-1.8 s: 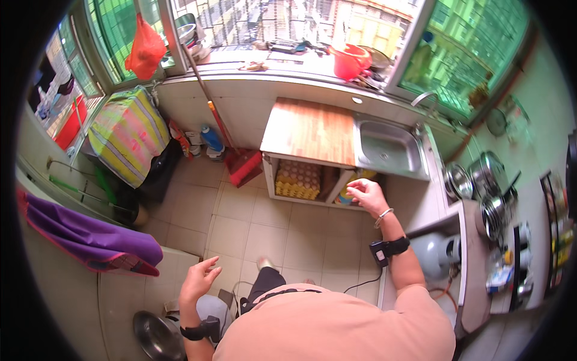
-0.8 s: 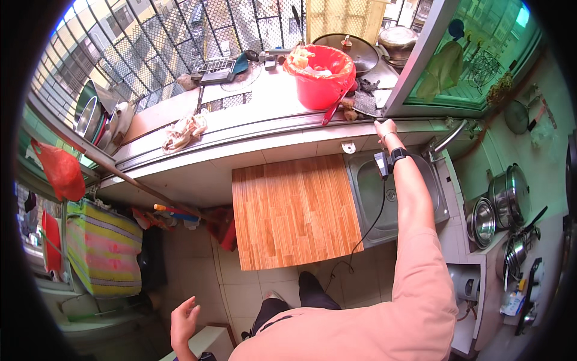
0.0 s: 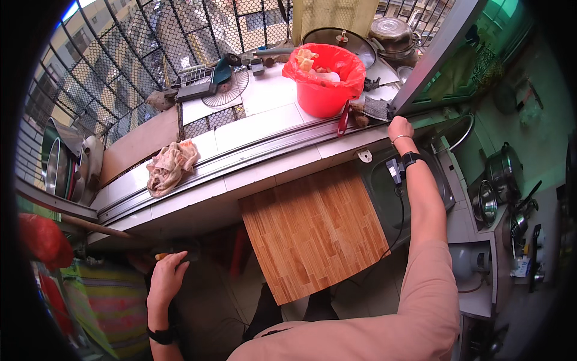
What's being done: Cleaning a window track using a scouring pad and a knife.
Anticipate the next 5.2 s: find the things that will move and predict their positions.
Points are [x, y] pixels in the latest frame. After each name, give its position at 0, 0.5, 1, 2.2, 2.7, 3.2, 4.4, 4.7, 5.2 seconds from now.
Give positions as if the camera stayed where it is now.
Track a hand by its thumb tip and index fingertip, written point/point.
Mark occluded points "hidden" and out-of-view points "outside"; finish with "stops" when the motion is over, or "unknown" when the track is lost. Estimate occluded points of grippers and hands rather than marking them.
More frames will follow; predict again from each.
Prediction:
black long-handled brush: [375, 116] [402, 108] [380, 126] [358, 107] [388, 165] [376, 211] [427, 161] [434, 200] [396, 215]
beige cloth with orange lettering: [172, 167] [172, 167] [172, 167] [188, 138] [320, 212] [278, 259] [362, 282] [375, 277] [375, 281]
gray scouring pad: [376, 108] [376, 108] [376, 108] [376, 108] [376, 108] [376, 108] [406, 198] [411, 244] [390, 252]
left hand: [186, 262]/[184, 251] [191, 260]/[189, 249] [214, 278]/[211, 266] [140, 122]/[144, 107] [305, 238]/[312, 232] [263, 266]/[274, 248] [371, 260]/[368, 254] [391, 252]/[389, 251] [388, 261]/[386, 255]
right hand: [395, 120]/[395, 122] [398, 131]/[399, 130] [384, 144]/[383, 148] [335, 152]/[337, 138] [364, 219]/[358, 217] [360, 248]/[356, 235] [410, 190]/[413, 188] [420, 227]/[421, 223] [388, 245]/[388, 236]

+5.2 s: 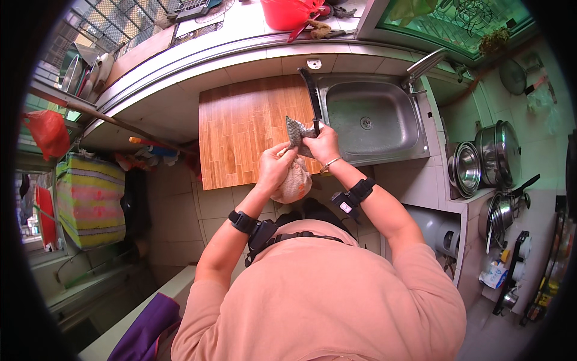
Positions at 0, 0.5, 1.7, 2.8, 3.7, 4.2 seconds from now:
black long-handled brush: [315, 102] [291, 121] [289, 348] outside [304, 279] [301, 284]
beige cloth with orange lettering: [292, 180] [266, 186] [308, 337] [309, 358] [330, 275] [327, 280]
gray scouring pad: [298, 135] [288, 149] [290, 254] [362, 213] [417, 97] [404, 94]
left hand: [296, 147]/[298, 143] [266, 152]/[262, 152] [279, 345]/[278, 337] outside/[286, 357] [298, 270]/[296, 259] [296, 274]/[294, 264]
right hand: [306, 135]/[308, 128] [300, 143]/[307, 145] [292, 244]/[290, 241] [367, 198]/[365, 196] [417, 97]/[418, 92] [398, 84]/[398, 83]

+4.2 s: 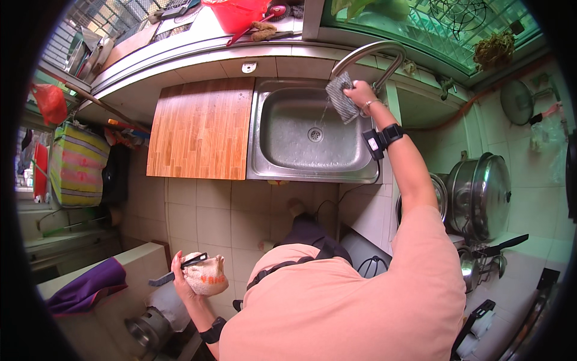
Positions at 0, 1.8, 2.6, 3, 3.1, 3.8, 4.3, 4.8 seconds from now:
black long-handled brush: [179, 269] outside outside outside outside outside outside outside
beige cloth with orange lettering: [206, 275] outside outside outside outside outside outside outside
gray scouring pad: [343, 97] [238, 254] outside outside outside outside outside outside
left hand: [174, 257]/[179, 249] outside outside outside outside outside outside outside
right hand: [339, 86]/[343, 85] [235, 251]/[231, 251] outside outside outside outside outside outside

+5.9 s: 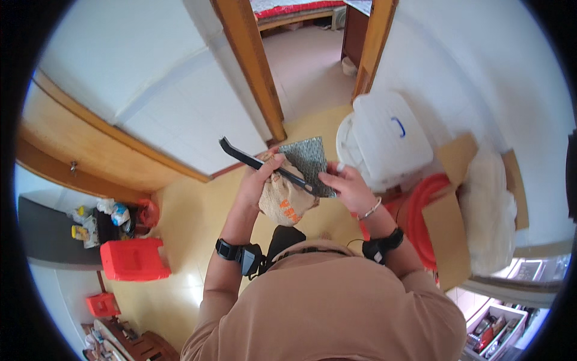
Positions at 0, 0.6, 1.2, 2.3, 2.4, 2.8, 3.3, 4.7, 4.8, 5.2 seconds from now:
black long-handled brush: [267, 169] [307, 43] [320, 10] outside outside outside outside outside stops
beige cloth with orange lettering: [286, 196] [315, 61] [329, 20] outside outside outside outside outside stops
gray scouring pad: [307, 162] [330, 49] [334, 9] outside outside outside outside outside stops
left hand: [283, 157]/[286, 150] [324, 41]/[322, 43] [329, 7]/[325, 9] outside outside outside outside outside outside outside
right hand: [323, 177]/[316, 171] [328, 58]/[332, 55] [332, 21]/[338, 9] outside outside outside outside outside outside outside

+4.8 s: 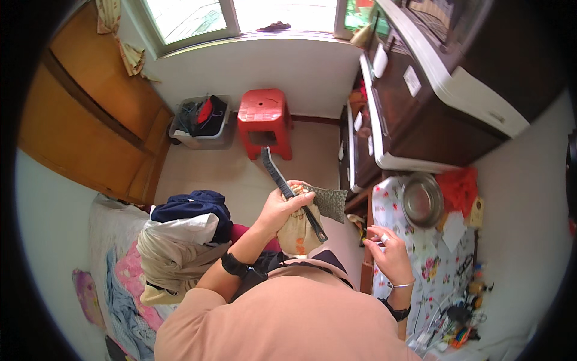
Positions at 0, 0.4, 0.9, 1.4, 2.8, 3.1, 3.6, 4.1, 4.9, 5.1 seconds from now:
black long-handled brush: [292, 197] [236, 150] [185, 88] [206, 45] [188, 38] [187, 39] [191, 38] [174, 37] stops
beige cloth with orange lettering: [299, 227] [255, 169] [200, 97] [209, 54] [188, 47] [187, 49] [189, 49] [177, 45] [178, 44] [182, 41]
gray scouring pad: [329, 202] [267, 138] [208, 77] [224, 40] [204, 37] [204, 40] [208, 40] [191, 37] [184, 37] [186, 35]
dark maroon rag: [274, 26] [274, 26] [274, 26] [274, 26] [274, 26] [274, 26] [274, 26] [274, 26] [283, 31] [284, 33]
left hand: [310, 192]/[306, 185] [246, 138]/[245, 138] [193, 78]/[195, 80] [212, 40]/[213, 42] [193, 34]/[194, 36] [193, 35]/[194, 37] [197, 34]/[199, 36] [179, 34]/[182, 35] [169, 37]/[172, 37] [173, 35]/[175, 35]
right hand: [369, 241]/[373, 229] [344, 149]/[343, 141] [297, 95]/[300, 91] [245, 49]/[249, 48] [260, 58]/[261, 63] [262, 73]/[262, 78] [264, 84]/[265, 91] [257, 63]/[258, 68] [280, 32]/[287, 26] [284, 35]/[286, 29]

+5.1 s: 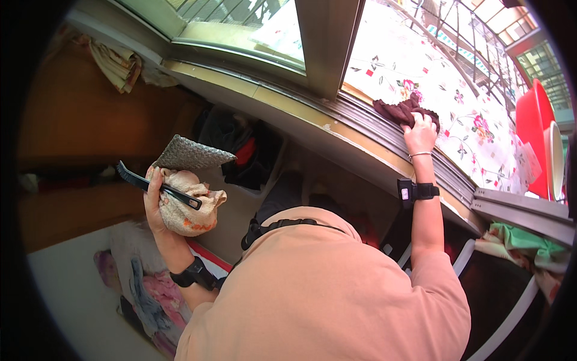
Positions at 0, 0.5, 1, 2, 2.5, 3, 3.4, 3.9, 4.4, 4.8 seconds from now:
black long-handled brush: [158, 188] [158, 178] [151, 192] [133, 111] [138, 110] [140, 117] [146, 106] [177, 72] [160, 89] [145, 100]
beige cloth with orange lettering: [189, 204] [194, 198] [184, 206] [145, 128] [154, 126] [155, 132] [164, 125] [193, 99] [175, 112] [158, 116]
gray scouring pad: [192, 154] [196, 143] [181, 156] [160, 98] [167, 93] [167, 100] [182, 91] [218, 66] [195, 78] [173, 86]
dark maroon rag: [406, 113] [407, 113] [411, 119] [312, 36] stops
sliding glass window pane: [243, 29] [243, 29] [243, 29] [243, 29] outside outside outside [398, 26] [417, 53] [422, 55]
left hand: [158, 169]/[165, 166] [158, 158]/[166, 156] [150, 172]/[156, 170] [139, 99]/[144, 93] [143, 97]/[150, 92] [145, 104]/[150, 99] [154, 97]/[162, 91] [186, 60]/[197, 60] [169, 74]/[175, 69] [154, 85]/[158, 82]
right hand: [405, 124]/[414, 111] [410, 126]/[417, 115] [416, 129]/[421, 119] [407, 48]/[403, 51] [311, 2]/outside [298, 2]/outside [395, 34]/[393, 30] [519, 146]/[521, 144] [532, 188]/[533, 184] [516, 189]/[517, 184]

